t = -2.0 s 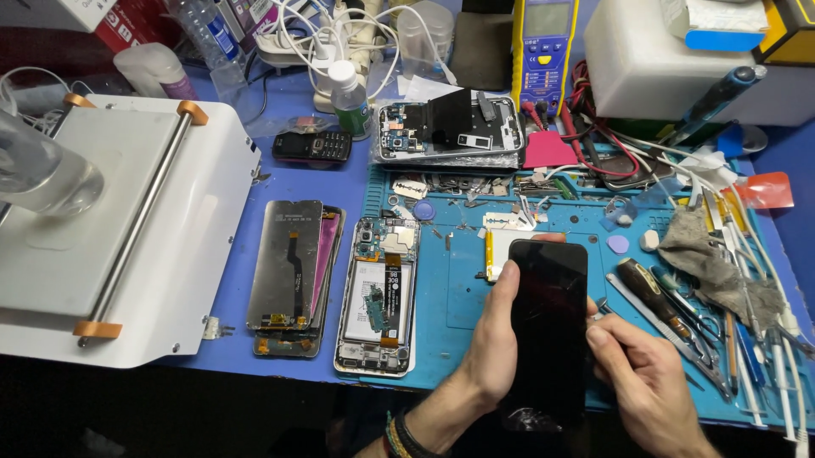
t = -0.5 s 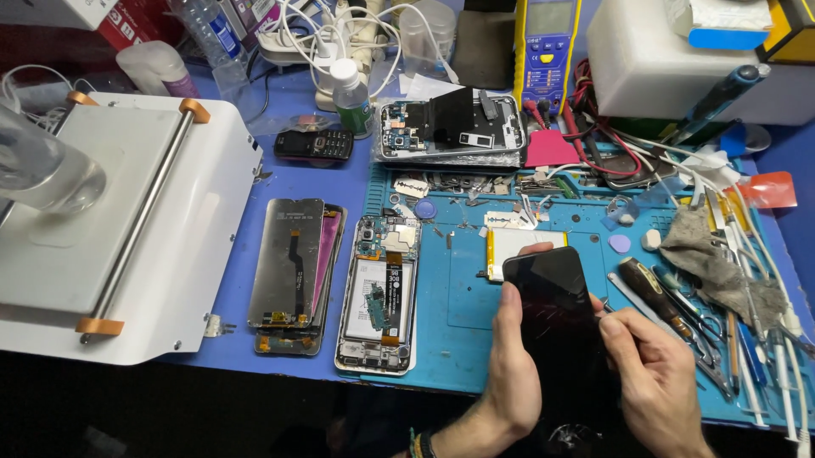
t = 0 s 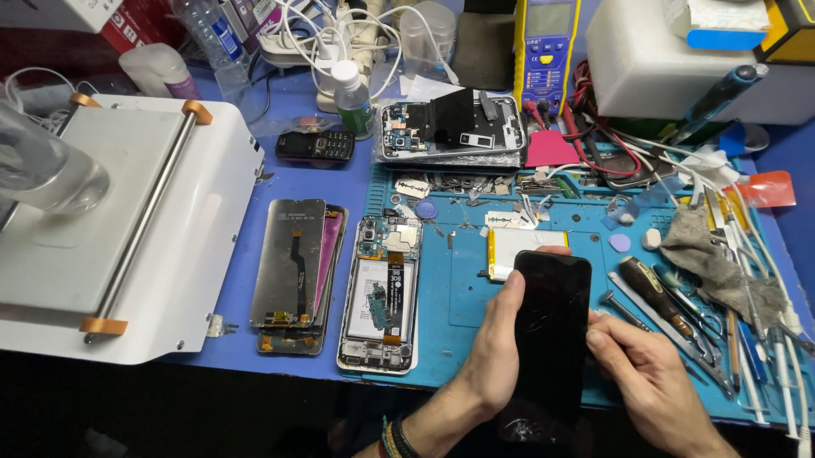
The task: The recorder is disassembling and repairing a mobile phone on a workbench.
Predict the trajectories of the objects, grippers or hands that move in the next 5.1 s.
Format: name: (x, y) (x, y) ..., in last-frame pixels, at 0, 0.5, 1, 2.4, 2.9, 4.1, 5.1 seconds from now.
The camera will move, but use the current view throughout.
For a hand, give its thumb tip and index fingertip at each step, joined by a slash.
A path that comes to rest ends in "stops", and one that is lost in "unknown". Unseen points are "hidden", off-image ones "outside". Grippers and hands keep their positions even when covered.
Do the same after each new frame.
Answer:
black smartphone with cracked screen: (548, 349) (560, 348) (576, 350) (561, 368) (542, 359) (543, 369) (527, 317)
thin dark pry tool: (591, 324) (598, 311) (608, 304) hidden hidden (580, 292) (565, 303)
left hand: (514, 273)/(574, 253) (509, 293)/(546, 268) (528, 294)/(575, 256) (507, 314)/(552, 268) (506, 282)/(558, 256) (504, 300)/(552, 263) (480, 253)/(554, 257)
right hand: (593, 335)/(571, 347) (604, 325)/(591, 347) (614, 317)/(592, 323) (593, 307)/(575, 312) (586, 304)/(576, 325) (588, 298)/(577, 317) (572, 317)/(561, 328)

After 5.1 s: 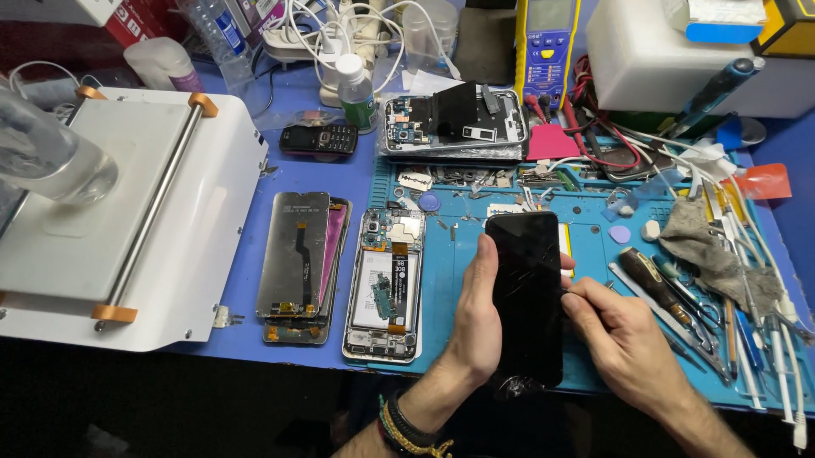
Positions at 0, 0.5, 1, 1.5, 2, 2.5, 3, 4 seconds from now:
black smartphone with cracked screen: (526, 303) (518, 285) (519, 277) (526, 263) (518, 258) (512, 245) (536, 244) (549, 242)
thin dark pry tool: (564, 291) (564, 327) (570, 320) (580, 304) (575, 306) (566, 310) (559, 317) (573, 318)
left hand: (480, 240)/(553, 244) (463, 218)/(538, 212) (462, 208)/(547, 206) (471, 225)/(566, 231) (474, 234)/(559, 239) (466, 232)/(549, 262) (492, 225)/(553, 248) (506, 209)/(567, 238)
right hand: (570, 305)/(560, 316) (568, 339)/(573, 362) (568, 331)/(550, 340) (575, 320)/(559, 308) (575, 319)/(553, 309) (569, 322)/(553, 308) (561, 327)/(546, 312) (567, 328)/(562, 343)

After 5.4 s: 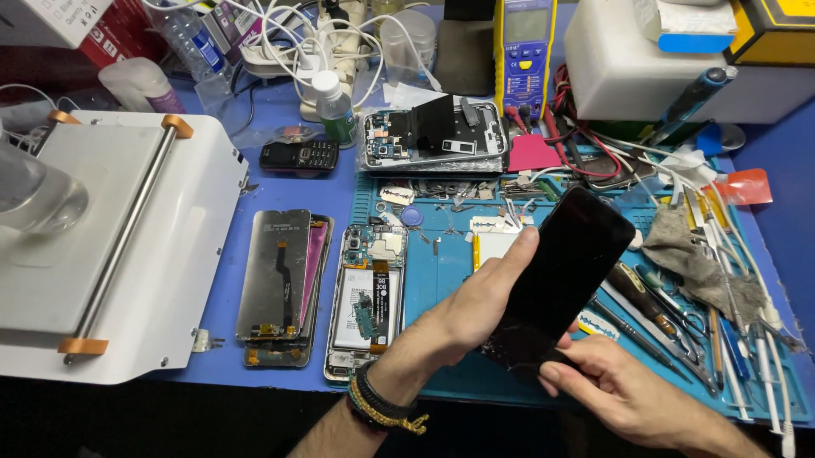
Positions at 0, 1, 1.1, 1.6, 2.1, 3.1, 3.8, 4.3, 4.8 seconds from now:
black smartphone with cracked screen: (558, 282) (519, 262) (526, 265) (510, 266) (505, 270) (526, 274) (527, 262) (510, 269) (505, 268)
thin dark pry tool: (558, 359) (556, 326) (554, 328) stops
left hand: (525, 229)/(569, 313) (470, 237)/(553, 248) (475, 239)/(559, 259) (457, 241)/(540, 249) (452, 251)/(541, 254) (471, 252)/(554, 271) (480, 229)/(558, 262) (461, 241)/(543, 259) (456, 242)/(540, 256)
right hand: (550, 371)/(556, 396) (553, 338)/(545, 364) (550, 341)/(545, 367) (549, 342)/(547, 368) (550, 346)/(533, 348) (551, 348)/(547, 366) stops

